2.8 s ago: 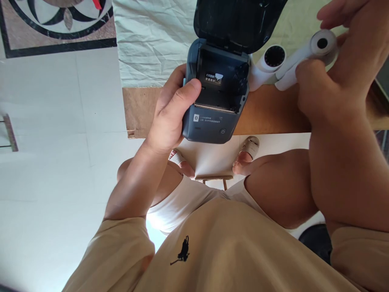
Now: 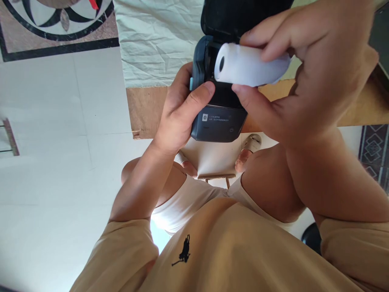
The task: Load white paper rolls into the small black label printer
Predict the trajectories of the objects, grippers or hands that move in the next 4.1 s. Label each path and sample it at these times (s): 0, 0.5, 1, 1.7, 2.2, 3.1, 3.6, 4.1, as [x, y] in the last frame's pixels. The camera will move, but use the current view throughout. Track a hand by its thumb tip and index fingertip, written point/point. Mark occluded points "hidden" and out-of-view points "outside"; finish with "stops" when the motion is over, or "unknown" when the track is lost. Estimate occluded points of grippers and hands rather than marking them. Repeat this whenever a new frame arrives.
black label printer: [220, 93] [221, 92] [220, 93] [221, 93] [222, 94] [220, 85] [222, 84] [223, 83]
thick white paper roll: [250, 65] [247, 63] [224, 75] [223, 83] [227, 86] [222, 86] [225, 90] [224, 114]
left hand: [210, 87]/[212, 74] [210, 85]/[214, 74] [208, 82]/[212, 74] [208, 85]/[214, 77] [210, 84]/[214, 77] [217, 110]/[211, 70] [218, 117]/[209, 54] [200, 98]/[202, 52]
right hand: [247, 76]/[252, 59] [255, 74]/[249, 57] [238, 87]/[245, 69] [233, 90]/[225, 78] [236, 95]/[230, 74] [231, 120]/[227, 109] unknown

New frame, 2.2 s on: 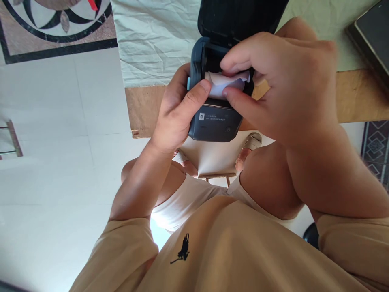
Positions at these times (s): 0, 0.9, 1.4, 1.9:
black label printer: [218, 91] [216, 82] stops
thick white paper roll: [224, 84] [218, 83] [220, 88] [220, 112]
left hand: [205, 81]/[210, 74] [213, 107]/[206, 68] [214, 115]/[205, 52] [195, 94]/[197, 49]
right hand: [232, 92]/[226, 71] [228, 117]/[223, 106] unknown

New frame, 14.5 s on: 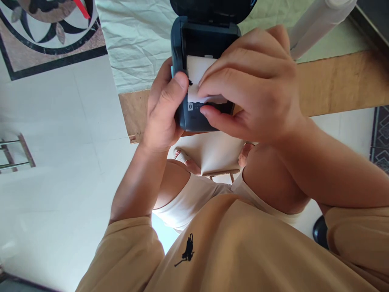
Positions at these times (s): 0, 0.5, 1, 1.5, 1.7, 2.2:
thin white paper roll with black core: [202, 77] [214, 82] [215, 104] [210, 108] stops
left hand: [178, 66]/[194, 70] [208, 114]/[191, 28] [205, 117]/[192, 33] [191, 73]/[198, 64] [195, 79]/[198, 63] [194, 85]/[200, 60]
right hand: [210, 109]/[202, 92] [256, 55]/outside [256, 46]/[237, 11] [223, 89]/[220, 23] [221, 91]/[217, 24] [222, 92]/[220, 17]

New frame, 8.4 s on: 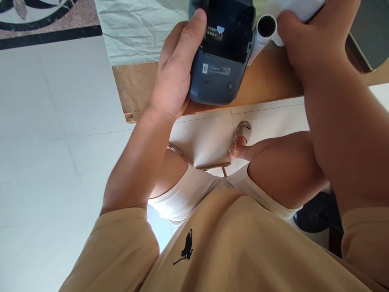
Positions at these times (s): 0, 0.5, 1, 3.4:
thick white paper roll: [299, 10] [296, 19] [302, 3] [226, 69]
right hand: [287, 20]/outside [286, 18]/outside [302, 22]/outside unknown

